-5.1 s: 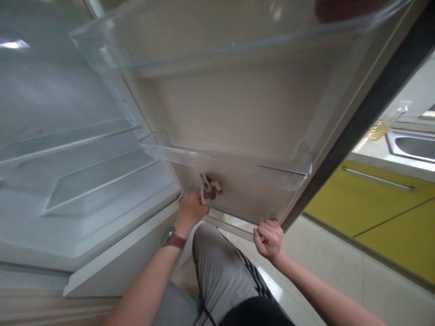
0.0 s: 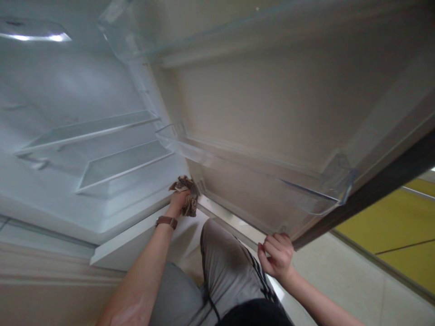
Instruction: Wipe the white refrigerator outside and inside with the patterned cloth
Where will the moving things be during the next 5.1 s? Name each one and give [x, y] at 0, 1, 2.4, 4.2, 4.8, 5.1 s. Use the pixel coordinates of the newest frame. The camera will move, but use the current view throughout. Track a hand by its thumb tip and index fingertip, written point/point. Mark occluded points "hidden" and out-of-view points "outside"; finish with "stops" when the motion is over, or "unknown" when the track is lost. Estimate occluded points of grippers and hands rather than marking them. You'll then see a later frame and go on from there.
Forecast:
brown patterned cloth: hidden [187, 196] [164, 194] [224, 199] [233, 206] [253, 218]

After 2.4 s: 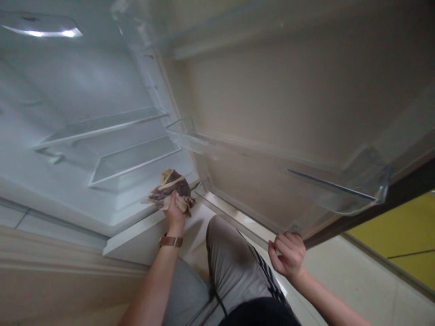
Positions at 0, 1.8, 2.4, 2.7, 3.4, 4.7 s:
brown patterned cloth: [173, 189] [232, 196] [241, 203] [261, 216] [264, 208] [273, 226]
left hand: [173, 192]/[177, 188] [233, 196]/[228, 199] [240, 205]/[234, 205] [264, 219]/[255, 220] [268, 210]/[258, 211] [279, 225]/[282, 225]
right hand: [270, 240]/[279, 255] [270, 241]/[277, 256] [270, 242]/[278, 257] [272, 240]/[279, 255] [354, 201]/[390, 183] [335, 215]/[360, 201]

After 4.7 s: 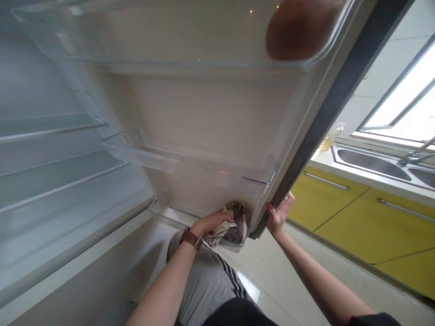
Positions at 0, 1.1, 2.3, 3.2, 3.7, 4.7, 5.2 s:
brown patterned cloth: [229, 225] [228, 213] hidden [249, 239] [243, 256] [124, 213] [140, 206]
left hand: [233, 223]/[236, 223] [231, 216]/[227, 221] unknown

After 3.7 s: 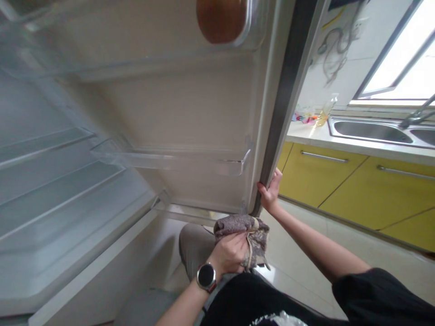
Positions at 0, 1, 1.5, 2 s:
brown patterned cloth: [245, 235] [130, 213] [142, 204] [99, 150]
left hand: [247, 258]/[248, 240] [130, 208]/[133, 209] [134, 198]/[140, 197] [100, 150]/[105, 152]

